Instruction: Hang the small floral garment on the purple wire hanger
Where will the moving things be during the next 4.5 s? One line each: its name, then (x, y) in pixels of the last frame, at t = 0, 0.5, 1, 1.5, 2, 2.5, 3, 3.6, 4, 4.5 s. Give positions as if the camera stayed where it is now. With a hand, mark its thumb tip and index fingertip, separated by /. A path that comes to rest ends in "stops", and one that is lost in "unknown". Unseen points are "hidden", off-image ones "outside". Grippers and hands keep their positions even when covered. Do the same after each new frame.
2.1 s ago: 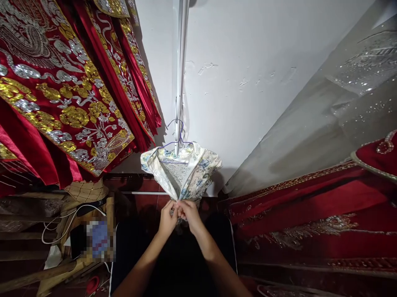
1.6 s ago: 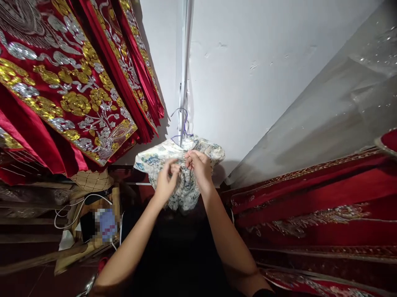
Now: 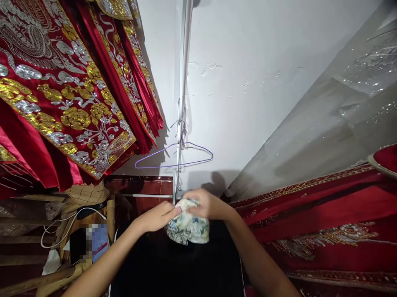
small white floral garment: (189, 223) (163, 202) (172, 198) (182, 192) (189, 193) (188, 190) (187, 197) (159, 194) (178, 175) (184, 174)
purple wire hanger: (176, 154) (176, 154) (176, 154) (190, 157) (188, 157) (187, 152) (185, 157) (146, 153) (171, 118) (179, 139)
left hand: (179, 208)/(178, 218) (129, 189)/(134, 191) (137, 170)/(140, 171) (155, 163)/(161, 161) (149, 158)/(157, 156) (153, 152)/(160, 153) (179, 164)/(183, 156) (134, 149)/(143, 150) (145, 123)/(147, 116) (168, 168)/(166, 171)
right hand: (189, 211)/(184, 208) (191, 177)/(185, 175) (200, 184)/(195, 182) (219, 181)/(227, 163) (232, 181)/(228, 182) (214, 152)/(199, 158) (193, 221)/(184, 198) (216, 153)/(207, 158) (236, 124)/(229, 125) (227, 164)/(221, 162)

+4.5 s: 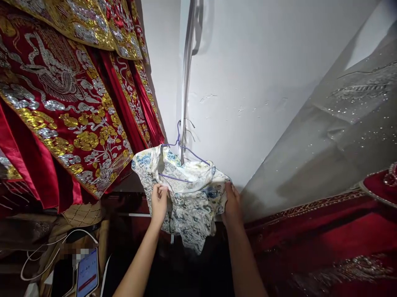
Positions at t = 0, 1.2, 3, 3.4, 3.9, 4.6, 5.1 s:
small white floral garment: (185, 194) (180, 191) (190, 231) (189, 252) (169, 226) (186, 221) (173, 221)
left hand: (168, 188)/(166, 191) (184, 222)/(185, 228) (200, 232)/(203, 237) (178, 239)/(177, 253) (141, 225)/(142, 224) (180, 217)/(183, 205) (134, 204)/(140, 204)
right hand: (227, 185)/(221, 182) (187, 174)/(186, 183) (197, 205)/(185, 217) (197, 239)/(191, 220) (189, 185)/(182, 174) (194, 190)/(189, 190) (196, 185)/(194, 188)

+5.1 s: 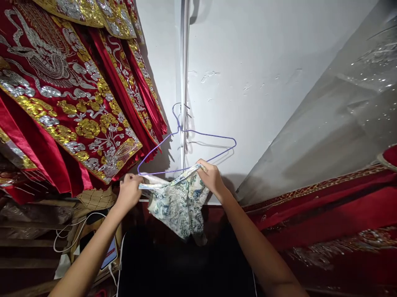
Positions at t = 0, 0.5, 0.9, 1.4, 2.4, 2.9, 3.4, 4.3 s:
small white floral garment: (179, 203) (162, 193) (182, 182) (196, 180) (139, 217) (181, 182) (182, 185) (189, 176)
purple wire hanger: (185, 149) (186, 150) (185, 142) (182, 141) (163, 170) (178, 131) (186, 137) (186, 137)
left hand: (142, 189)/(147, 188) (146, 157)/(155, 144) (144, 150)/(154, 145) (156, 144)/(154, 150) (187, 143)/(201, 151) (127, 164)/(149, 160) (159, 189)/(159, 185) (184, 210)/(186, 204)
right hand: (200, 169)/(197, 172) (194, 177)/(186, 172) (226, 156)/(224, 147) (220, 142)/(205, 154) (202, 170)/(201, 176) (230, 137)/(224, 147) (241, 174)/(242, 173) unknown

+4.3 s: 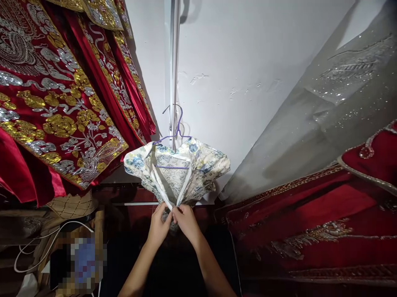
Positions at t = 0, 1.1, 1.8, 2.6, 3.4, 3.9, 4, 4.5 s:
small white floral garment: (177, 177) (169, 183) (170, 174) (175, 180) (176, 180) (177, 212) (172, 212) (180, 231)
left hand: (172, 213)/(173, 207) (165, 168)/(166, 155) (169, 153)/(170, 155) (179, 157)/(181, 158) unknown

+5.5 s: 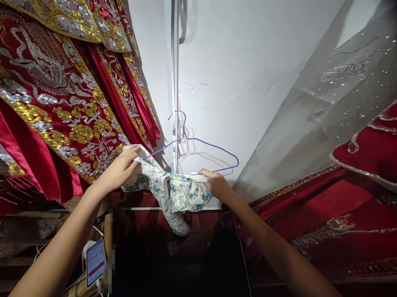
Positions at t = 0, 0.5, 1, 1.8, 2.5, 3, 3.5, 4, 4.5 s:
small white floral garment: (171, 190) (181, 186) (189, 193) (186, 180) (156, 215) (150, 206) (170, 183) (173, 183) (184, 182)
purple wire hanger: (186, 155) (181, 149) (178, 146) (183, 137) (132, 172) (150, 175) (153, 137) (173, 153) (172, 146)
left hand: (141, 162)/(144, 164) (148, 150)/(152, 153) (147, 154)/(143, 160) (168, 163)/(173, 157) (159, 191)/(160, 186) (139, 176)/(137, 184) (145, 184)/(149, 178) (180, 191)/(183, 191) (177, 207)/(180, 214)
right hand: (205, 183)/(197, 181) (228, 164)/(222, 155) (227, 150)/(219, 157) (236, 153)/(231, 155) (175, 252)/(168, 220) (206, 177)/(206, 163) (214, 129)/(212, 141) (233, 152)/(228, 160) (210, 208)/(208, 211)

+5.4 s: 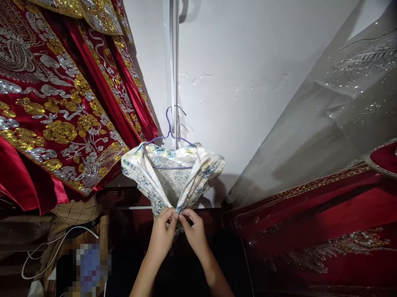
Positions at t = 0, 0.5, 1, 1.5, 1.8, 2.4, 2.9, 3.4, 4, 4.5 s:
small white floral garment: (174, 180) (177, 181) (176, 184) (173, 183) (170, 183) (179, 182) (204, 195) (182, 190) (154, 215) (171, 231)
left hand: (178, 213)/(184, 215) (183, 212)/(181, 208) (181, 172)/(164, 173) (177, 167)/(165, 172) (176, 171)/(165, 178) (173, 189)/(164, 186) (157, 151)/(159, 149) (132, 159)/(135, 160) (132, 200)/(134, 196) (178, 231)/(182, 223)
right hand: (181, 215)/(179, 217) (188, 213)/(190, 219) (190, 209)/(191, 214) (187, 204)/(186, 198) (182, 168)/(177, 166) (202, 143)/(200, 143) (276, 191)/(269, 194) (226, 193)/(230, 191) (183, 201)/(185, 197) (172, 207)/(167, 209)

